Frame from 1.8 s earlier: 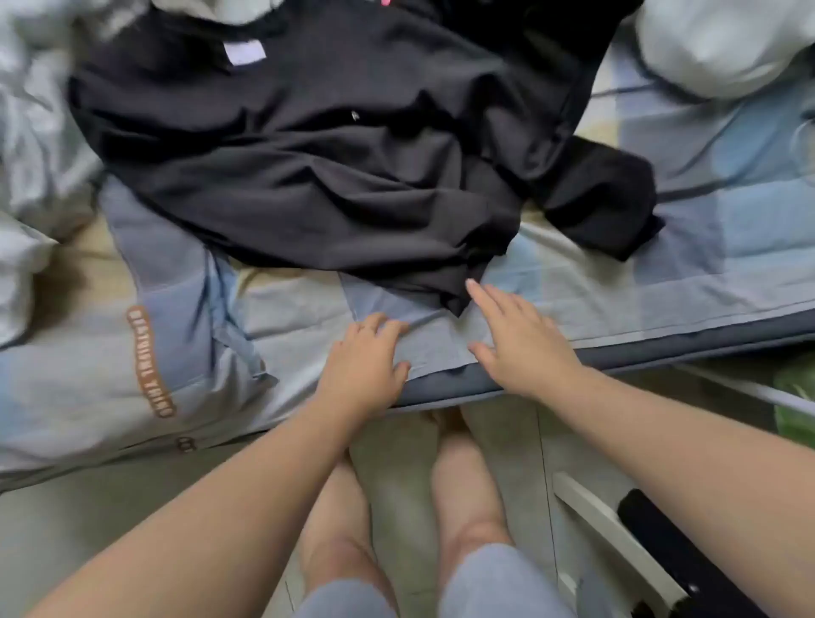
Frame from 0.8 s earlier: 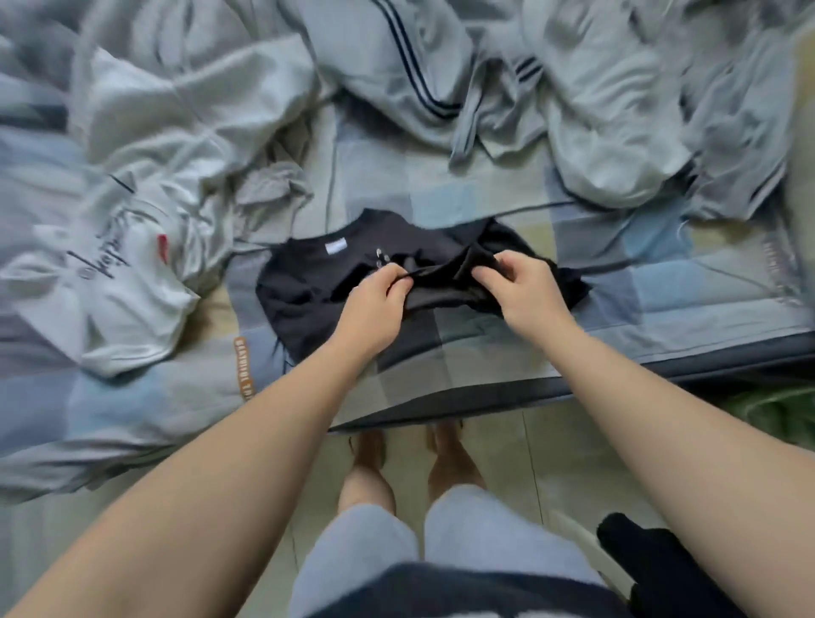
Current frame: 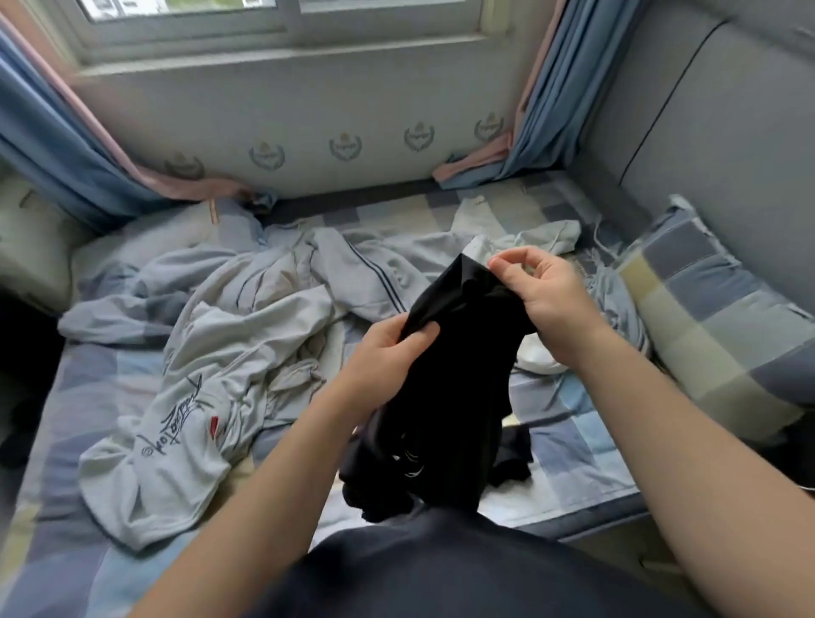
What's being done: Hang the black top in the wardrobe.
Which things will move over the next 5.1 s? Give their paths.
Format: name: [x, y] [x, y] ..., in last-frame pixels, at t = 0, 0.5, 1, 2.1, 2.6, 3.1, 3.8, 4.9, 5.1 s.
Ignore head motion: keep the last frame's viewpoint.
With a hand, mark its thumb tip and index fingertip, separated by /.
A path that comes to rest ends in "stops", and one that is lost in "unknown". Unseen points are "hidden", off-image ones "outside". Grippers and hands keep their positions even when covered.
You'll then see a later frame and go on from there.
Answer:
black top: [446, 395] [446, 367] [436, 350] [471, 340] [452, 398] [486, 371] [468, 382] [493, 361] [483, 393]
left hand: [434, 328]/[443, 339] [425, 249]/[448, 256] [365, 236]/[382, 237] [419, 326]/[427, 343] [446, 269]/[463, 276] [479, 314]/[472, 297] [456, 308]/[467, 309] [477, 348]/[480, 357] [468, 314]/[474, 321]
right hand: [492, 262]/[492, 266] [449, 376]/[442, 361] [519, 283]/[495, 293] [568, 214]/[561, 199] [458, 381]/[468, 354] [528, 284]/[519, 281] [518, 321]/[527, 303] [559, 241]/[533, 237] [522, 335]/[519, 308]

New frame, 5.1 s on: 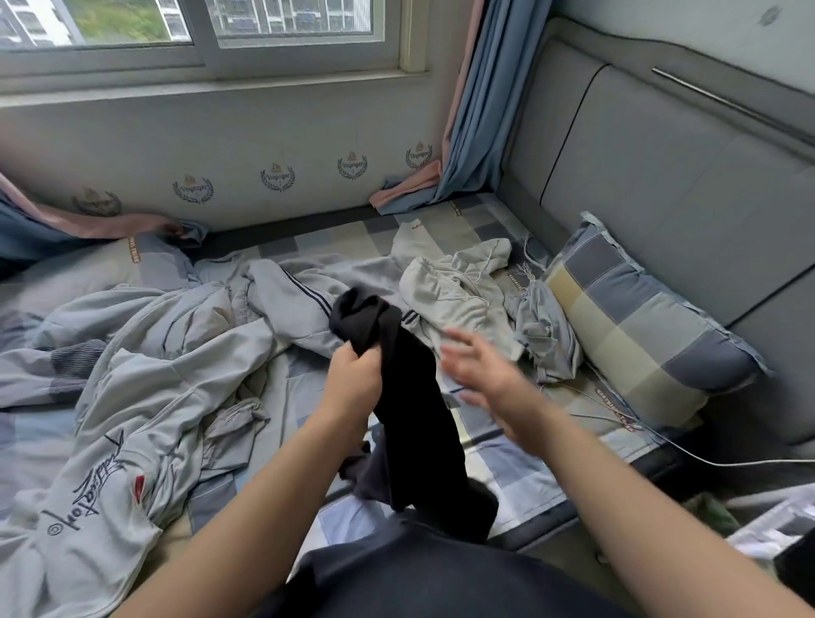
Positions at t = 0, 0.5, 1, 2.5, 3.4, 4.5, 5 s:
black top: [414, 420] [408, 407] [438, 402] [407, 475] outside hidden hidden
left hand: [392, 343]/[398, 349] [383, 325]/[390, 327] [386, 368]/[393, 352] [390, 397]/[377, 396] outside unknown
right hand: [440, 361]/[440, 333] [430, 351]/[424, 356] [462, 299]/[433, 317] [437, 401]/[450, 410] unknown

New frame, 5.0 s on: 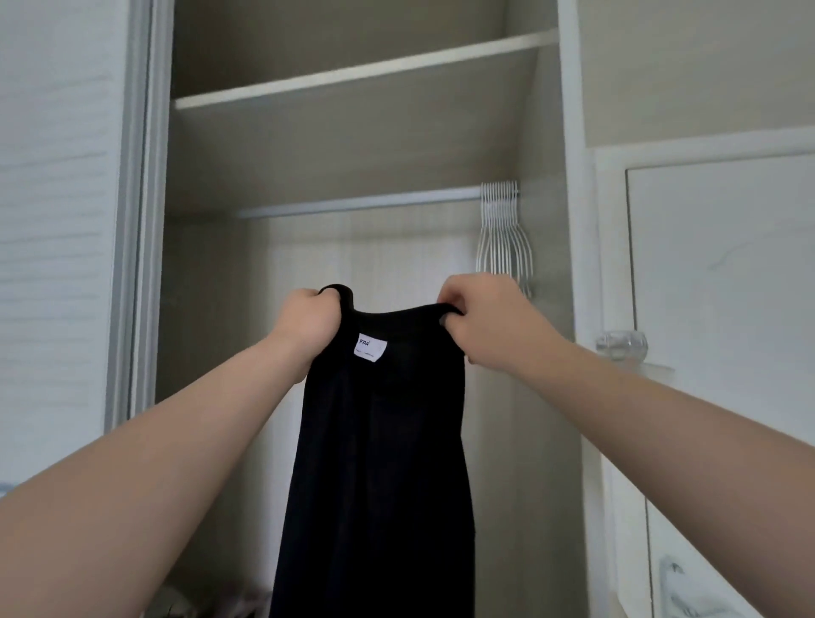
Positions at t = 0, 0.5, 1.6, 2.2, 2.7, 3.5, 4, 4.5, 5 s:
black top: [382, 471] [395, 396] [387, 382] [379, 492] outside hidden hidden hidden hidden
white wire hanger: hidden hidden [471, 241] [477, 258] outside hidden hidden hidden hidden
left hand: [337, 305]/[338, 310] [346, 277]/[363, 270] [378, 275]/[388, 270] [394, 339]/[398, 347] [490, 449]/[496, 464] unknown
right hand: [451, 311]/[438, 317] [456, 256]/[450, 251] [497, 199]/[494, 189] [558, 280]/[542, 286] outside unknown

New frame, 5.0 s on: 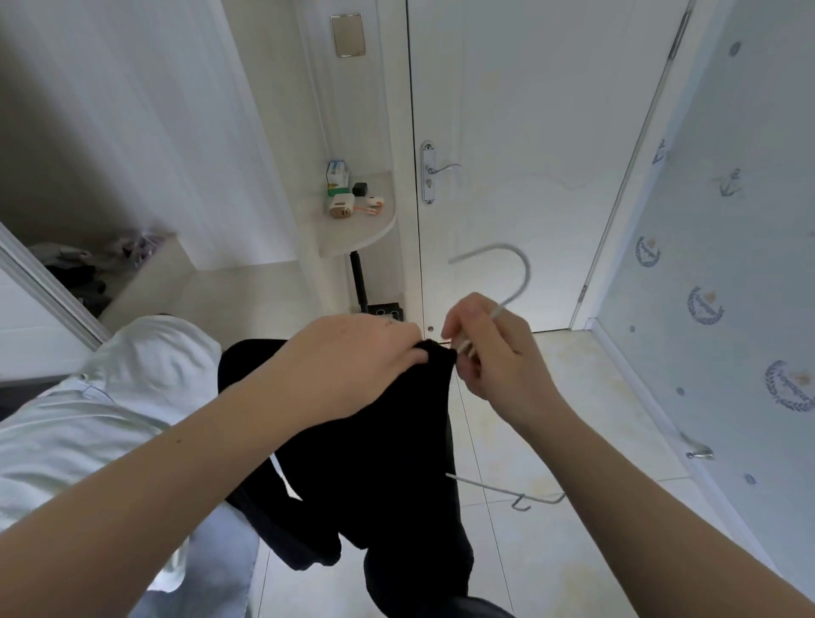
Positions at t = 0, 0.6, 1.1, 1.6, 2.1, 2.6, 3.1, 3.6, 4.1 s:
black top: [376, 465] [396, 467] [373, 488] [376, 493] [387, 494] [455, 494] [434, 507] [410, 509] [426, 494]
white wire hanger: [427, 414] [416, 352] [393, 397] [363, 435] [410, 448] [469, 436] [465, 446] [448, 445] [413, 410]
left hand: [425, 349]/[402, 356] [375, 321]/[376, 344] [354, 367]/[365, 374] [318, 405]/[330, 416] [382, 417]/[381, 441] [347, 411]/[366, 415] [307, 432]/[304, 437] [246, 412]/[263, 409] [309, 391]/[315, 380]
right hand: [460, 303]/[452, 342] [423, 402]/[428, 405] [439, 472]/[447, 469] [494, 450]/[497, 445] [419, 399]/[424, 411] [468, 379]/[464, 406] [474, 403]/[471, 426] [461, 403]/[456, 429] [463, 416]/[458, 409]

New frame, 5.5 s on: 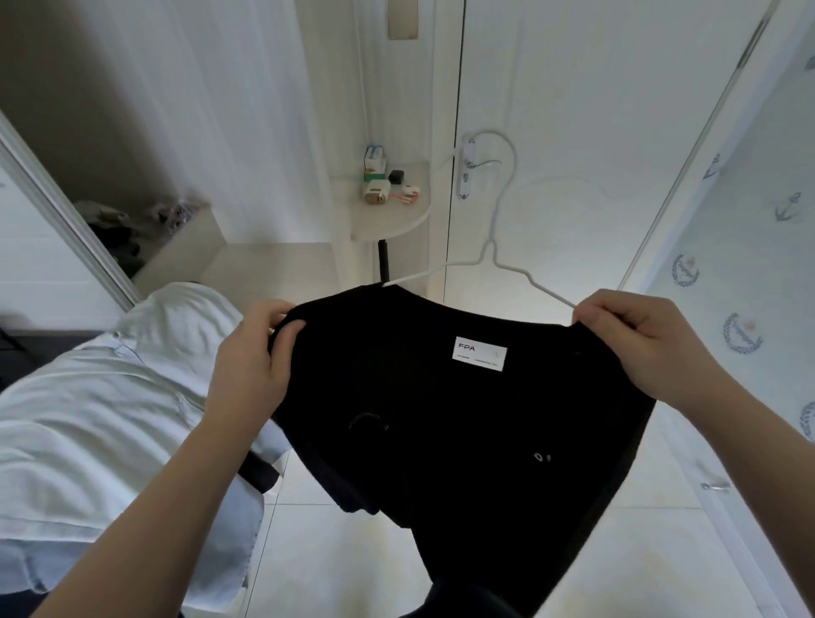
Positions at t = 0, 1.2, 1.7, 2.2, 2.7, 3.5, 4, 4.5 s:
black top: [465, 440] [287, 223] [198, 66] outside outside outside outside outside
white wire hanger: [478, 319] [237, 54] outside outside outside outside outside outside
left hand: [297, 323]/[299, 312] [188, 50]/[199, 47] outside outside outside outside outside outside
right hand: [578, 311]/[574, 335] [292, 78]/[287, 92] outside outside outside outside outside outside

